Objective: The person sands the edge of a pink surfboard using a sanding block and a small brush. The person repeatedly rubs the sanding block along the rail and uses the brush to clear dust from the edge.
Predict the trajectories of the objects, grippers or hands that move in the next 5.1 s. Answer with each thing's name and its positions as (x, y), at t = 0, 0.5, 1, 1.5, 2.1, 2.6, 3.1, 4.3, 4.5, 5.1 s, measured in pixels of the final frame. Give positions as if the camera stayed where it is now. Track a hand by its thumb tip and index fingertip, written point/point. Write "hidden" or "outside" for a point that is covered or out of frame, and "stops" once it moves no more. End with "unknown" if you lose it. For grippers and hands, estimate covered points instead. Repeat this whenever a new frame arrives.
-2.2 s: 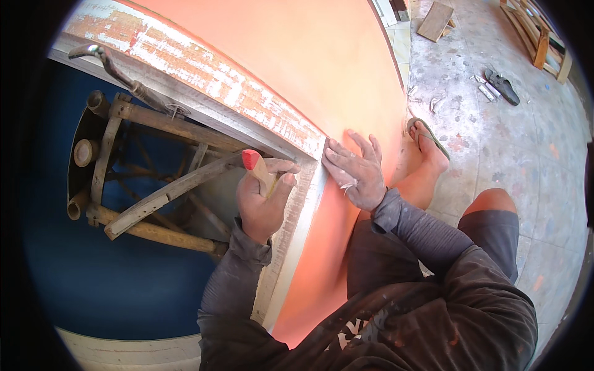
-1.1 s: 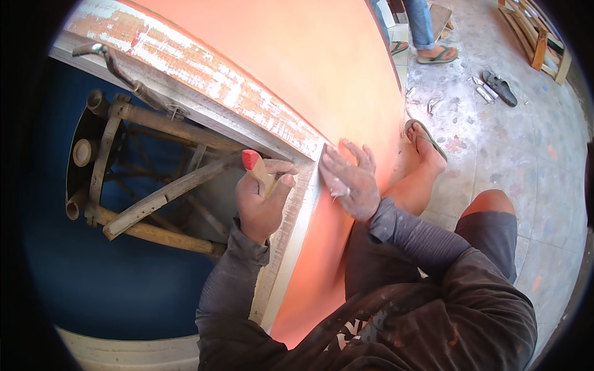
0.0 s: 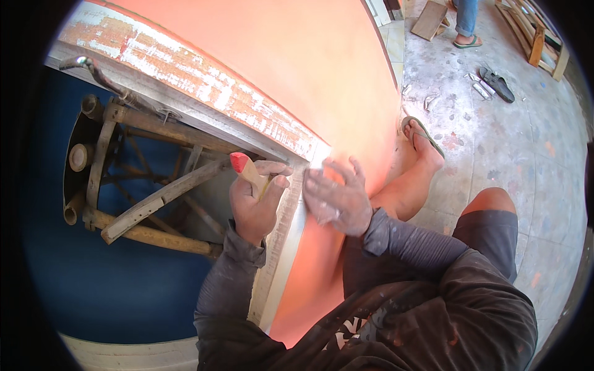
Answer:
folded brown sandpaper: (319, 202) (324, 197) (327, 184) (312, 229) (325, 192) (312, 231) (317, 224) (330, 195) (319, 214) (324, 207)
right hand: (320, 203)/(310, 178) (324, 201)/(311, 180) (322, 196)/(315, 169) (315, 221)/(301, 201) (321, 202)/(311, 180) (314, 225)/(301, 207) (318, 223)/(304, 205) (325, 202)/(315, 183) (319, 219)/(308, 196) (322, 212)/(310, 191)

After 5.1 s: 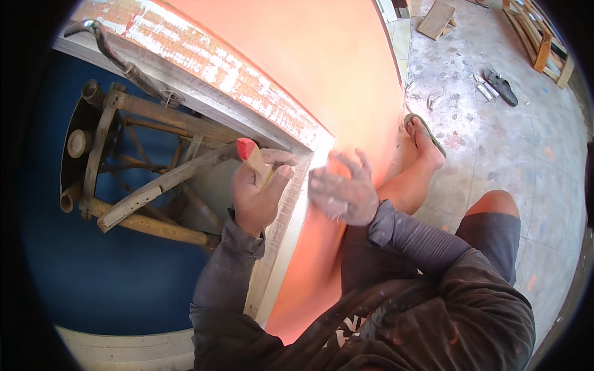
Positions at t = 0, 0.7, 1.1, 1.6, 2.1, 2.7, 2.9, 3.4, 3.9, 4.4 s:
folded brown sandpaper: (326, 199) (316, 224) (318, 215) (328, 191) (332, 179) (318, 218) (332, 177) (318, 204) (312, 224) (325, 199)
right hand: (323, 205)/(312, 182) (318, 219)/(304, 201) (319, 218)/(305, 195) (324, 196)/(315, 177) (326, 193)/(319, 167) (319, 219)/(305, 198) (326, 193)/(317, 166) (319, 209)/(308, 183) (315, 224)/(300, 204) (322, 204)/(311, 179)

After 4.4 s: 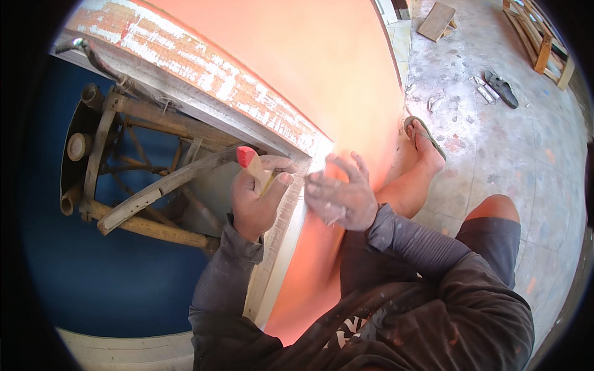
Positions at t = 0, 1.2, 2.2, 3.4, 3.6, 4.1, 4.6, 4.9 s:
folded brown sandpaper: (323, 204) (314, 223) (329, 187) (330, 183) (314, 219) (323, 201) (327, 187) (316, 216)
right hand: (320, 209)/(309, 185) (316, 224)/(301, 202) (323, 202)/(314, 178) (327, 193)/(316, 169) (316, 219)/(302, 199) (321, 208)/(309, 186) (325, 196)/(315, 172) (319, 217)/(303, 193)

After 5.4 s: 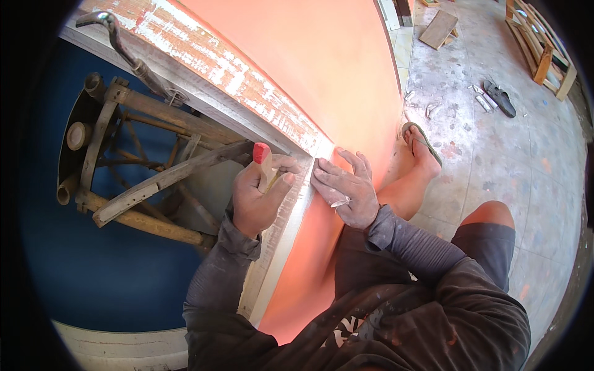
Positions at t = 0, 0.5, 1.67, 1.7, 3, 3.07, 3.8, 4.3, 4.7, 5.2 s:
folded brown sandpaper: (327, 188) (323, 199) (328, 194) (327, 196) (315, 207) (309, 227) (324, 193) (316, 215) (325, 192) (314, 220)
right hand: (322, 201)/(313, 176) (319, 211)/(310, 186) (321, 210)/(312, 187) (321, 210)/(312, 186) (318, 212)/(306, 186) (314, 226)/(299, 202) (323, 203)/(313, 179) (318, 216)/(307, 192) (323, 204)/(314, 177) (318, 219)/(304, 195)

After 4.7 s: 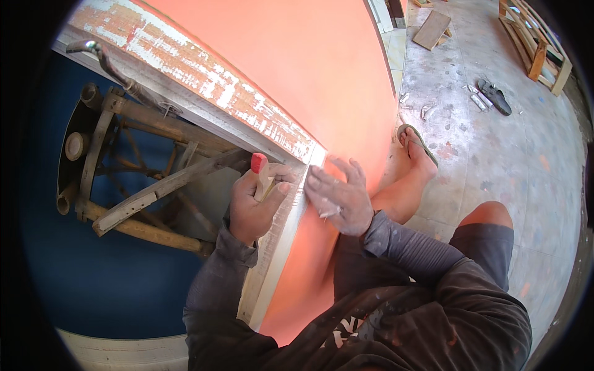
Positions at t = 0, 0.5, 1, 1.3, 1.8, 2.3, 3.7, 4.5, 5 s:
folded brown sandpaper: (320, 198) (310, 225) (314, 221) (320, 202) (315, 221) (311, 236) (313, 230) (305, 245) (311, 231)
right hand: (319, 209)/(309, 183) (314, 224)/(299, 201) (317, 217)/(305, 198) (320, 212)/(310, 188) (315, 221)/(305, 201) (312, 231)/(299, 215) (314, 230)/(302, 212) (310, 241)/(295, 222) (312, 231)/(301, 209)

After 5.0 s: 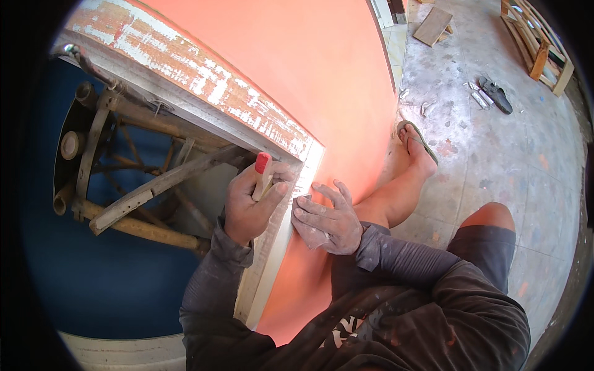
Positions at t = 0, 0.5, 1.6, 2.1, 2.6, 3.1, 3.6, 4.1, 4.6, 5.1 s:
wooden brush with red tip: (263, 177) (263, 178) (265, 176) (280, 183) (295, 191) (292, 183) stops
folded brown sandpaper: (309, 229) (308, 232) (332, 175) (319, 188) (325, 174) (320, 179) (318, 182) (317, 190) (305, 210) (307, 209)
left hand: (284, 185)/(284, 172) (284, 186)/(284, 172) (285, 185)/(285, 169) (300, 196)/(291, 170) (296, 198)/(295, 180) (298, 193)/(294, 175) (296, 192)/(294, 178) (297, 192)/(294, 174) (296, 191)/(291, 173) (294, 190)/(294, 179)
right hand: (310, 229)/(298, 207) (310, 229)/(297, 210) (336, 178)/(327, 170) (327, 186)/(309, 183) (331, 172)/(331, 152) (328, 172)/(338, 153) (327, 178)/(332, 161) (307, 206)/(323, 158) (298, 230)/(304, 186) (302, 226)/(306, 182)

